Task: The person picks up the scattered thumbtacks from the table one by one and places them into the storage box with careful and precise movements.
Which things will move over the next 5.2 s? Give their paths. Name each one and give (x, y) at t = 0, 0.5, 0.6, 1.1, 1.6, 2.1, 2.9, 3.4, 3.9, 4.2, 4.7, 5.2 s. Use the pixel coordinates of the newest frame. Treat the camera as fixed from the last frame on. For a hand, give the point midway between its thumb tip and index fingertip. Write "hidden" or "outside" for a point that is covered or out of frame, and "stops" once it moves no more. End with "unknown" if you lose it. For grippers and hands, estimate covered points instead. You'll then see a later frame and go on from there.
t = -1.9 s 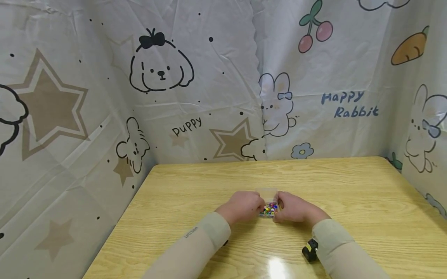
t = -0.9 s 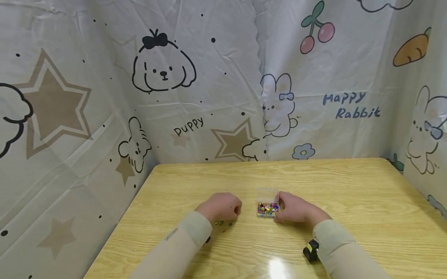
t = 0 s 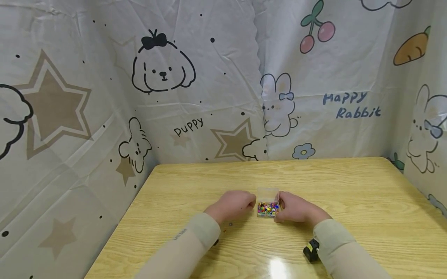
left hand: (245, 204) (256, 205) (255, 206) (254, 206) (234, 202) (224, 208) (235, 204) (251, 203) (255, 206) (254, 206) (236, 201) (222, 211)

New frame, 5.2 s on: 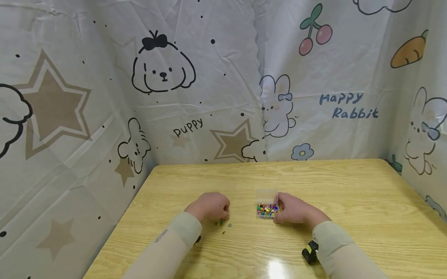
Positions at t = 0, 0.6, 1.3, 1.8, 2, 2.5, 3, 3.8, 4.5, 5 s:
left hand: (221, 212) (229, 206) (251, 206) (253, 207) (251, 206) (227, 204) (214, 207) (239, 206) (254, 208) (249, 208)

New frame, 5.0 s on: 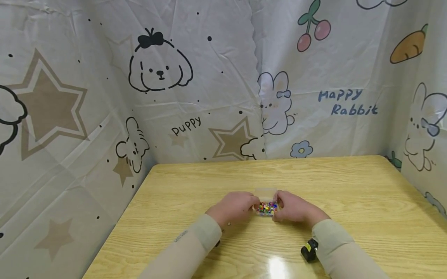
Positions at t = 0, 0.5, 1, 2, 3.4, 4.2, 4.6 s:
left hand: (248, 206) (224, 208) (219, 208) (253, 205) (221, 213) (239, 206) (251, 206)

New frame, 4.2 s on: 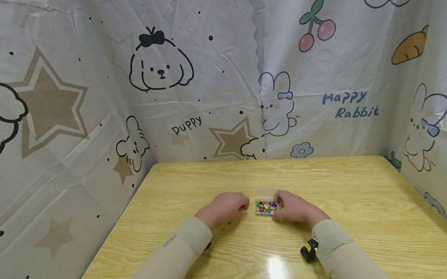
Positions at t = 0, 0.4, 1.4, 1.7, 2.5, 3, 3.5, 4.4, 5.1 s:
left hand: (239, 206) (252, 206) (237, 204) (224, 209) (228, 209) (251, 205) (252, 206) (225, 215) (245, 206)

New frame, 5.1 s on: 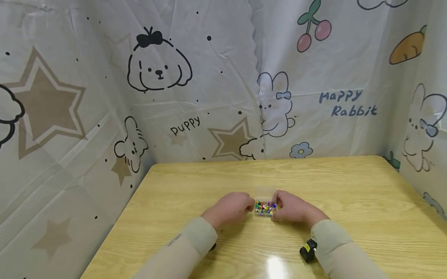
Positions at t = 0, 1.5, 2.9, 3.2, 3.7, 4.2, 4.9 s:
left hand: (244, 207) (220, 207) (252, 205) (255, 206) (232, 214) (217, 223) (239, 207)

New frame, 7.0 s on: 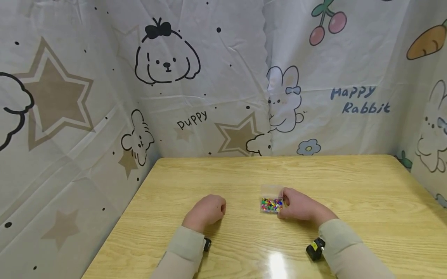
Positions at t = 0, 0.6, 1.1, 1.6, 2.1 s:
left hand: (216, 210) (223, 209) (247, 203) (258, 201) unknown

